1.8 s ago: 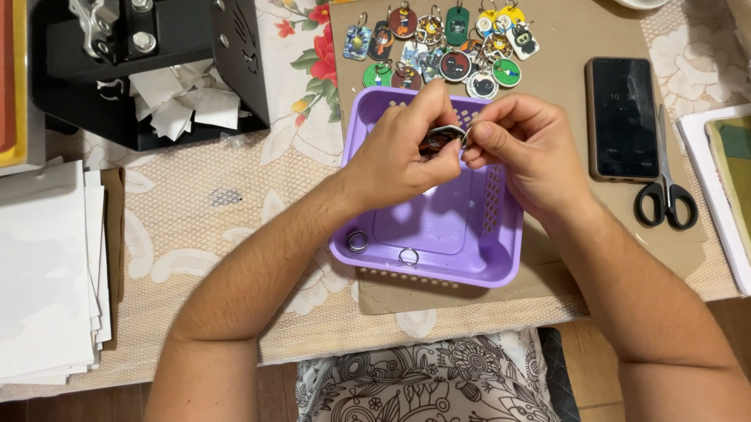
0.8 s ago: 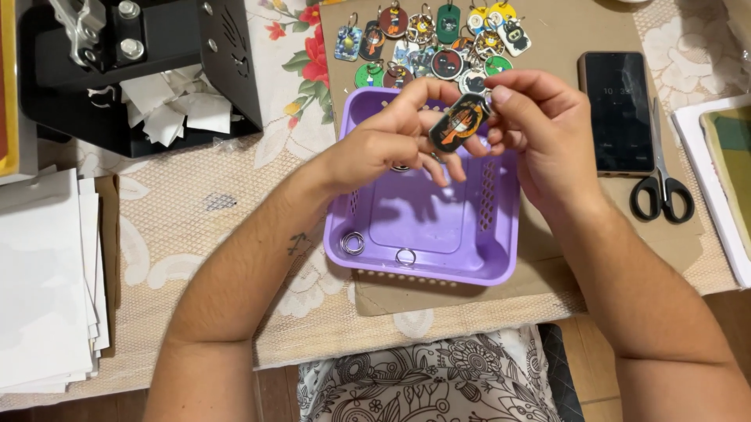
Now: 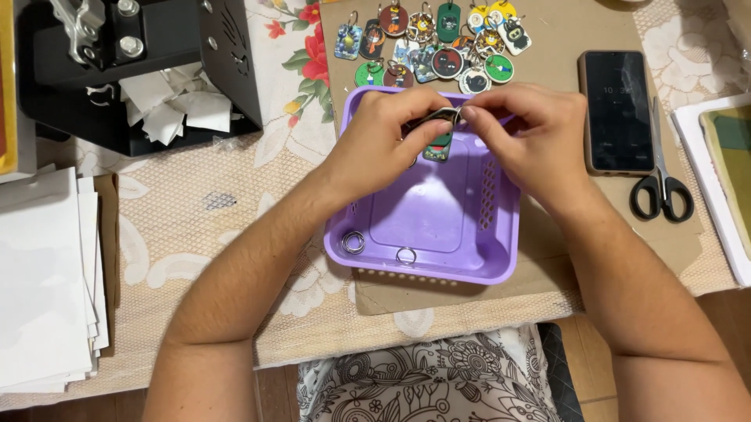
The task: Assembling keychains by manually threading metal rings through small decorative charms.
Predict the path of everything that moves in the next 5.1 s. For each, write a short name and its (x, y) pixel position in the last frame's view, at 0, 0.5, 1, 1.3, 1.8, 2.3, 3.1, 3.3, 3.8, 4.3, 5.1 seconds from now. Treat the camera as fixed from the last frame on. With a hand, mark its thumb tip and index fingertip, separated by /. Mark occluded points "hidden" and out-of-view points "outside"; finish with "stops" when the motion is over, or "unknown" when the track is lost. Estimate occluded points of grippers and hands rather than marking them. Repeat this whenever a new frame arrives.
black and orange oblong charm: (432, 118) (443, 121) (434, 131) (450, 135) (505, 59) hidden hidden hidden hidden hidden hidden
metal split ring: (458, 116) (467, 119) (463, 133) (466, 125) (510, 28) hidden hidden hidden hidden hidden hidden
round white skull charm: hidden hidden hidden hidden (397, 156) (397, 156) (406, 157) (402, 158) (413, 127) (416, 145) (417, 143)
metal split ring: hidden hidden hidden hidden hidden hidden hidden hidden (453, 137) (449, 153) (452, 143)
left hand: (452, 126)/(459, 116) (457, 131)/(456, 121) (451, 135)/(448, 132) (452, 134)/(446, 138) (419, 108)/(420, 110) (404, 98)/(402, 102) (388, 165)/(412, 149) (385, 176)/(409, 148) (431, 133)/(431, 116) (450, 163)/(441, 151) (438, 137)/(439, 138)
right hand: (466, 109)/(468, 101) (476, 108)/(468, 102) (470, 106)/(460, 107) (466, 115)/(472, 124) (508, 24)/(507, 32) (456, 85)/(457, 88) (394, 234)/(398, 234) (407, 228)/(411, 228) (453, 149)/(455, 146) (446, 148)/(449, 138) (454, 150)/(460, 141)

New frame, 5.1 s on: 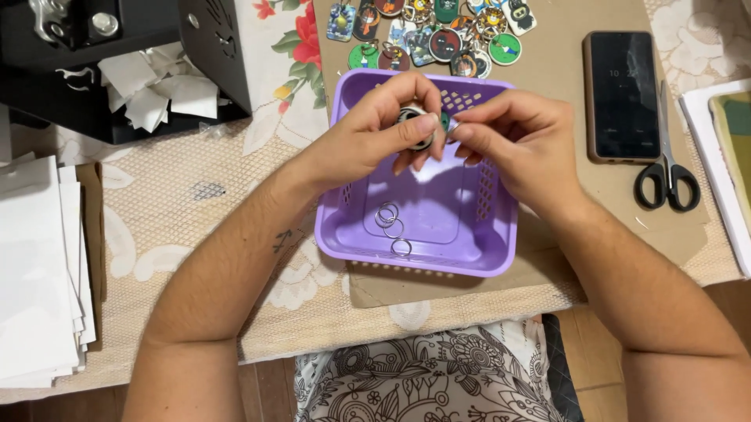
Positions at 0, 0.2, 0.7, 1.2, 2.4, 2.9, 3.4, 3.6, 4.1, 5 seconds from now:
round white skull charm: (414, 125) (427, 120) (434, 125) (438, 120) (437, 138) (434, 165) (434, 124) (477, 134) (573, 163) (465, 129)
metal split ring: (452, 127) (465, 119) (469, 116) (460, 125) (456, 138) (444, 161) (457, 127) (493, 133) (490, 126) (485, 112)
left hand: (436, 119)/(437, 121) (441, 123)/(440, 108) (449, 127)/(441, 116) (450, 127)/(450, 119) (444, 150)/(440, 127) (434, 169)/(430, 161) (448, 138)/(446, 114) (480, 143)/(490, 134) (584, 183)/(587, 172) (454, 142)/(443, 132)
right hand: (453, 134)/(460, 125) (466, 119)/(466, 102) (473, 113)/(472, 99) (465, 122)/(467, 113) (464, 138)/(461, 130) (449, 150)/(447, 150) (461, 121)/(462, 114) (499, 127)/(505, 137) (600, 163)/(599, 161) (490, 109)/(493, 110)

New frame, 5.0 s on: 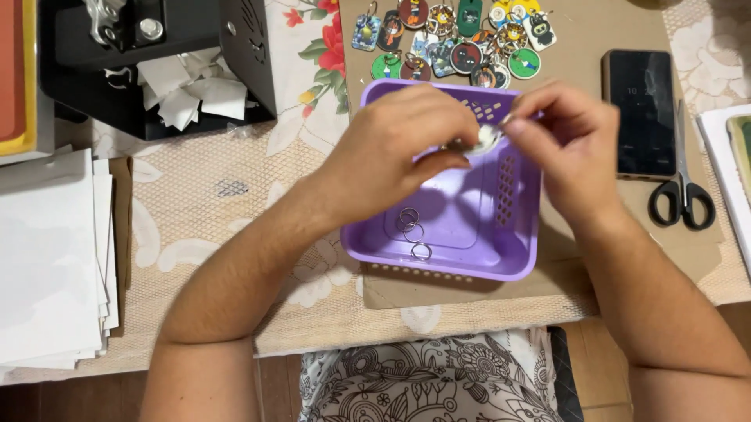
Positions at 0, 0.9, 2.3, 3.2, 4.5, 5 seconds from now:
round white skull charm: (482, 141) (501, 60) stops
dark green oblong charm: (445, 130) (445, 130) (461, 126) (461, 103) (461, 108) (465, 119)
metal split ring: hidden hidden (475, 123) (478, 115) (490, 114) (491, 116)
left hand: (473, 153)/(463, 144) (413, 137)/(408, 140) (425, 138)/(447, 130) (460, 107)/(455, 108) (468, 107)/(478, 98) (482, 122)/(486, 106)
right hand: (508, 123)/(510, 124) (436, 218)/(423, 211) (480, 121)/(479, 107) (486, 111)/(484, 100) (490, 106)/(494, 90) (498, 102)/(499, 98)

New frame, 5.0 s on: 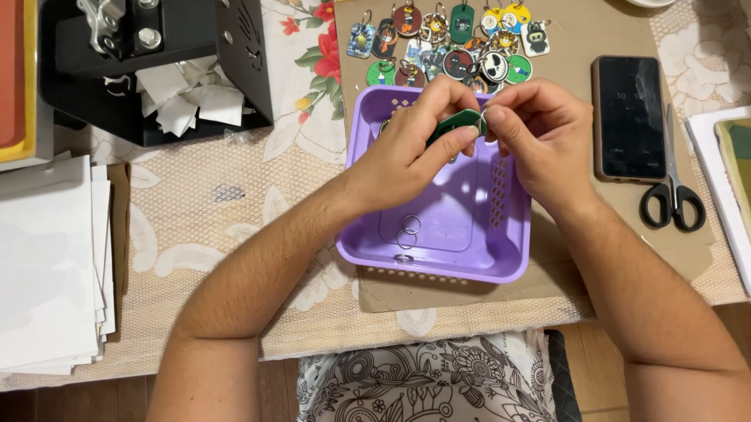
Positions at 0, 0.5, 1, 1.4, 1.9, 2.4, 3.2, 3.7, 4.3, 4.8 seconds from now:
dark green oblong charm: (458, 124) (455, 125) (449, 139) (452, 139) (450, 138) (455, 155) (478, 141) (471, 142) (475, 148) (479, 137)
metal split ring: (483, 121) (483, 123) (479, 136) (482, 137) (479, 137) (469, 147) (487, 127) (482, 133) (487, 134) (494, 130)
left hand: (474, 128)/(477, 111) (472, 128)/(472, 119) (465, 144)/(460, 131) (471, 145)/(466, 131) (468, 149)/(460, 130) (455, 158)/(444, 152) (473, 132)/(452, 149) (471, 127)/(454, 141) (472, 130)/(450, 155) (477, 162)/(456, 176)
right hand: (490, 108)/(491, 103) (487, 113)/(493, 113) (481, 122)/(487, 122) (487, 120)/(492, 122) (484, 124)/(492, 124) (475, 130)/(476, 137) (482, 118)/(484, 125) (474, 122)/(479, 131) (479, 135)/(480, 134) (492, 136)/(493, 136)

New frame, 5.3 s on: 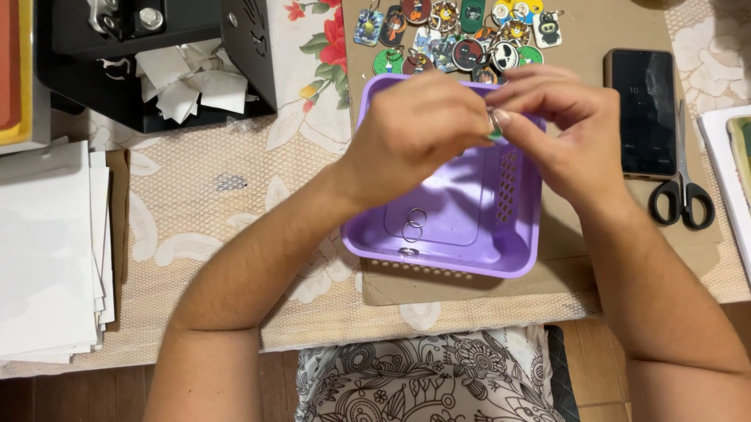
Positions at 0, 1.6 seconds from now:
dark green oblong charm: (494, 134) (475, 24)
left hand: (489, 135)/(487, 133) (437, 120)/(425, 119)
right hand: (491, 117)/(497, 116) (483, 38)/(477, 43)

